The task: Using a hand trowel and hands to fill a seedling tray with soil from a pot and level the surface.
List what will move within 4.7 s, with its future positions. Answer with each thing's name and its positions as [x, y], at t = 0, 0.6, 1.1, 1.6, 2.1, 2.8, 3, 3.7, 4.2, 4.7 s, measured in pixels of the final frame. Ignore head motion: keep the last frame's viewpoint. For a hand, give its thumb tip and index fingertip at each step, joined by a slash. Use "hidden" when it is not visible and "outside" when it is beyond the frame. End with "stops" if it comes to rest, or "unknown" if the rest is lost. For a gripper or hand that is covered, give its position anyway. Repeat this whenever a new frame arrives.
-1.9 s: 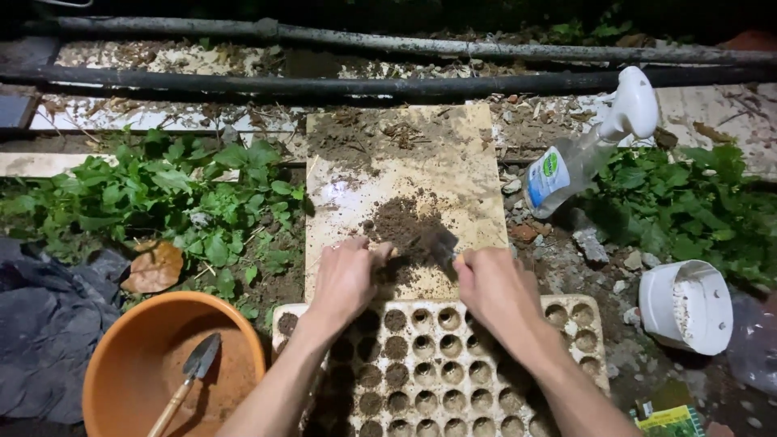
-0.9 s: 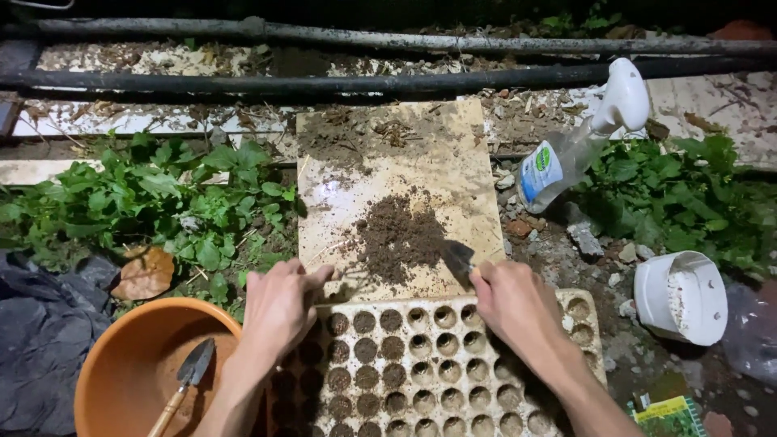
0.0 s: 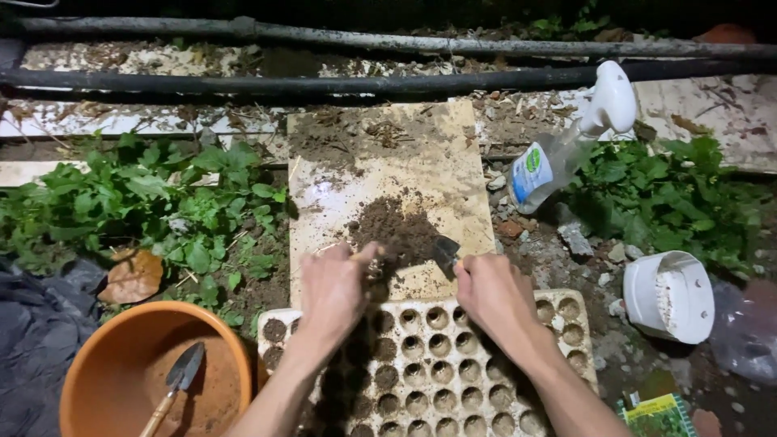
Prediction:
small hand trowel with dark blade and wooden handle: [449, 257] [452, 256] [451, 255] [448, 258] [448, 258] [428, 249] [430, 252] [432, 253] [446, 248] [469, 251]
small hand rake with wooden handle: [370, 256] [375, 250] [392, 245] [362, 234] [335, 245] [363, 244] [365, 252] [348, 255] [365, 254] [364, 248]
left hand: [364, 291]/[373, 252] [354, 280]/[368, 257] [370, 269]/[387, 256] [332, 262]/[347, 247] [307, 270]/[323, 252] [343, 285]/[358, 254] [346, 297]/[363, 257] [326, 297]/[336, 278] [343, 293]/[360, 259] [341, 281]/[358, 248]
right hand: [454, 285]/[460, 306] [458, 287]/[462, 306] [456, 285]/[462, 304] [458, 286]/[462, 302] [461, 286]/[461, 306] [445, 275]/[449, 292] [443, 275]/[449, 291] [444, 280]/[449, 297] [456, 276]/[461, 295] [479, 278]/[485, 301]

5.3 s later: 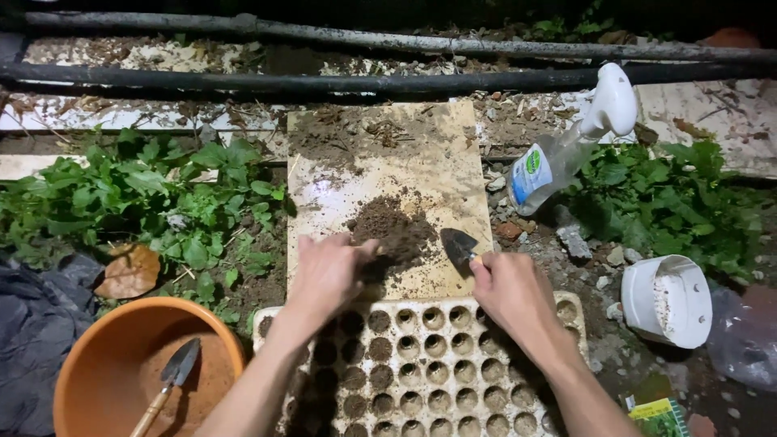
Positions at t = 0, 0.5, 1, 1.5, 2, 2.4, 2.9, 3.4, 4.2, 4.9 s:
small hand trowel with dark blade and wooden handle: [464, 252] [452, 244] [434, 237] [435, 248] [437, 247] [442, 253] [451, 258] [431, 243] [444, 256] [452, 260]
small hand rake with wooden handle: [378, 249] [322, 227] [374, 236] [359, 249] [347, 258] [333, 261] [328, 260] [366, 230] [366, 238] [380, 230]
left hand: [355, 291]/[369, 263] [291, 249]/[311, 232] [344, 270]/[364, 247] [335, 288]/[349, 261] [323, 303]/[337, 278] [314, 301]/[327, 276] [298, 292]/[316, 270] [345, 263]/[360, 237] [348, 275]/[360, 250] [362, 266]/[373, 242]
right hand: [478, 283]/[482, 303] [459, 271]/[465, 285] [447, 268]/[447, 287] [447, 275]/[451, 292] [450, 278]/[453, 297] [451, 283]/[456, 298] [461, 285]/[466, 303] [442, 273]/[449, 294] [453, 282]/[463, 303] [461, 285]/[470, 307]

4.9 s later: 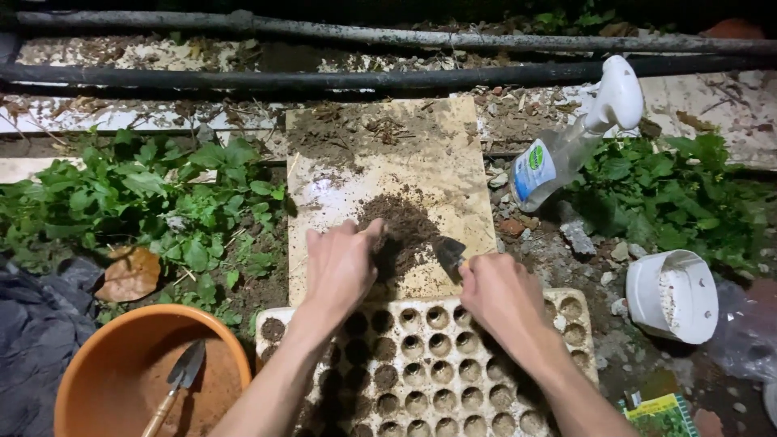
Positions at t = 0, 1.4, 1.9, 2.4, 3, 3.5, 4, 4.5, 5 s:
small hand trowel with dark blade and wooden handle: [454, 259] [438, 218] [451, 243] [422, 278] [432, 253] [435, 247] [443, 245] [421, 253] [419, 252]
small hand rake with wooden handle: [381, 229] [351, 212] [323, 252] [360, 278] [344, 257] [377, 259] [305, 266] [355, 247] [357, 247]
left hand: [363, 265]/[374, 242] [346, 237]/[348, 227] [308, 281]/[309, 264] [344, 296]/[348, 280] [326, 294]/[331, 263] [353, 305]/[363, 278] [276, 295]/[300, 270] [329, 270]/[350, 252] [329, 290]/[341, 261]
right hand: [464, 284]/[473, 306] [458, 247]/[447, 252] [472, 276]/[462, 279] [444, 305]/[437, 317] [450, 280]/[446, 285] [451, 283]/[447, 296] [454, 280]/[452, 289] [430, 286]/[436, 303] [436, 294]/[425, 302]

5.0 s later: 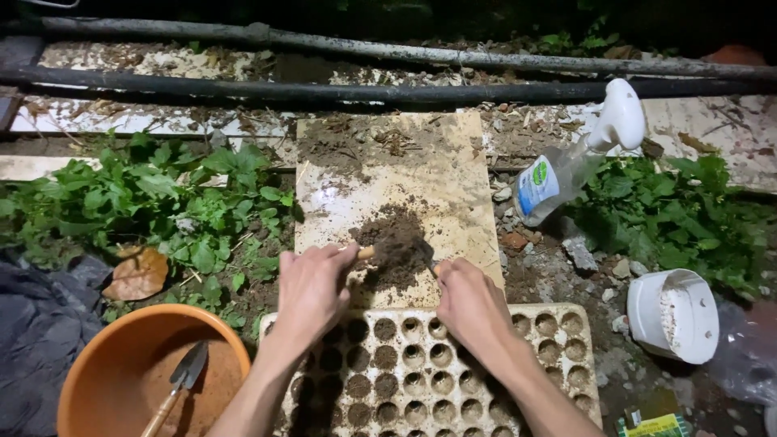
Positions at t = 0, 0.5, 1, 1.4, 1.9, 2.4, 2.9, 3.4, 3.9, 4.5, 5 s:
small hand trowel with dark blade and wooden handle: [429, 259] [431, 260] [458, 282] [421, 288] [459, 268] [428, 264] [429, 257] [446, 266] [505, 269] [600, 295] [577, 311]
small hand rake with wooden handle: [367, 252] [358, 266] [321, 276] [359, 279] [316, 247] [360, 247] [367, 261] [354, 257] [282, 225] [194, 260] [206, 268]
left hand: [338, 294]/[351, 265] [329, 302]/[344, 271] [281, 311]/[302, 274] [334, 292]/[344, 276] [283, 277]/[303, 256] [334, 271]/[353, 248] [343, 296]/[361, 268] [325, 295]/[339, 271] [221, 283]/[257, 254] [118, 329]/[128, 332] [138, 323]/[142, 347]
right hand: [444, 299]/[433, 307] [445, 294]/[445, 306] [479, 322]/[472, 329] [439, 313]/[442, 330] [475, 298]/[482, 320] [434, 292]/[427, 297] [434, 288]/[438, 309] [463, 311]/[461, 320] [539, 331]/[528, 343] [639, 393]/[637, 430] [618, 384]/[617, 403]

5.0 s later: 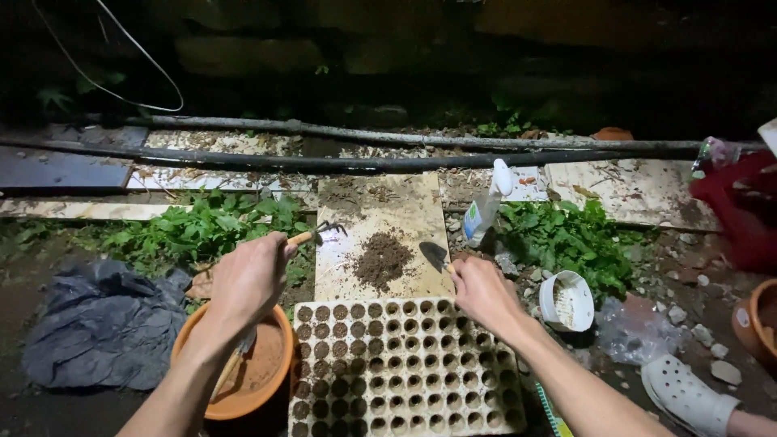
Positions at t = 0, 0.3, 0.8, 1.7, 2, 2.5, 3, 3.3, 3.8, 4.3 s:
small hand trowel with dark blade and wooden handle: [441, 260] [447, 252] [448, 255] [447, 270] [444, 277] [404, 311] [387, 283] [415, 265] [421, 262] [426, 274]
small hand rake with wooden handle: [306, 237] [309, 239] [296, 242] [292, 254] [289, 257] [255, 296] [265, 287] [296, 274] [349, 294] [374, 272]
left hand: [288, 251]/[283, 264] [295, 258]/[286, 260] [280, 263]/[273, 265] [268, 267]/[266, 274] [265, 274]/[263, 279] [237, 312]/[232, 317] [248, 303]/[243, 308] [277, 296]/[275, 284] [348, 306]/[342, 315] [373, 281]/[367, 288]
right hand: [455, 286]/[458, 297] [458, 276]/[460, 292] [457, 279]/[456, 290] [465, 300]/[456, 300] [463, 306]/[452, 305] [419, 341]/[416, 337] [409, 306]/[413, 317] [422, 288]/[427, 302] [427, 285]/[425, 284] [432, 296]/[432, 292]

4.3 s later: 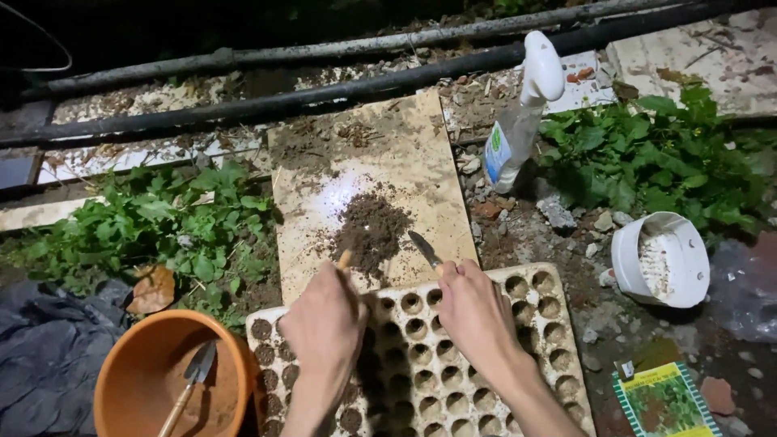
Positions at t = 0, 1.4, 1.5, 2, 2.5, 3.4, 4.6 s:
small hand trowel with dark blade and wooden handle: [429, 254] [436, 237] [420, 232] [404, 245] [404, 249] [393, 246] [413, 247]
small hand rake with wooden handle: [345, 260] [323, 265] [330, 241] [355, 241] [359, 271] [337, 252] [316, 270]
left hand: [345, 276]/[335, 289] [311, 270]/[314, 289] [324, 256]/[323, 267] [354, 242]/[356, 277] [361, 293]/[350, 290] [315, 269]/[327, 272] [305, 285]/[306, 281]
right hand: [441, 292]/[443, 281] [445, 270]/[442, 268] [430, 264]/[423, 265] [405, 274]/[402, 284] [414, 275]/[410, 295] [408, 269]/[403, 275] [432, 287]/[428, 299]

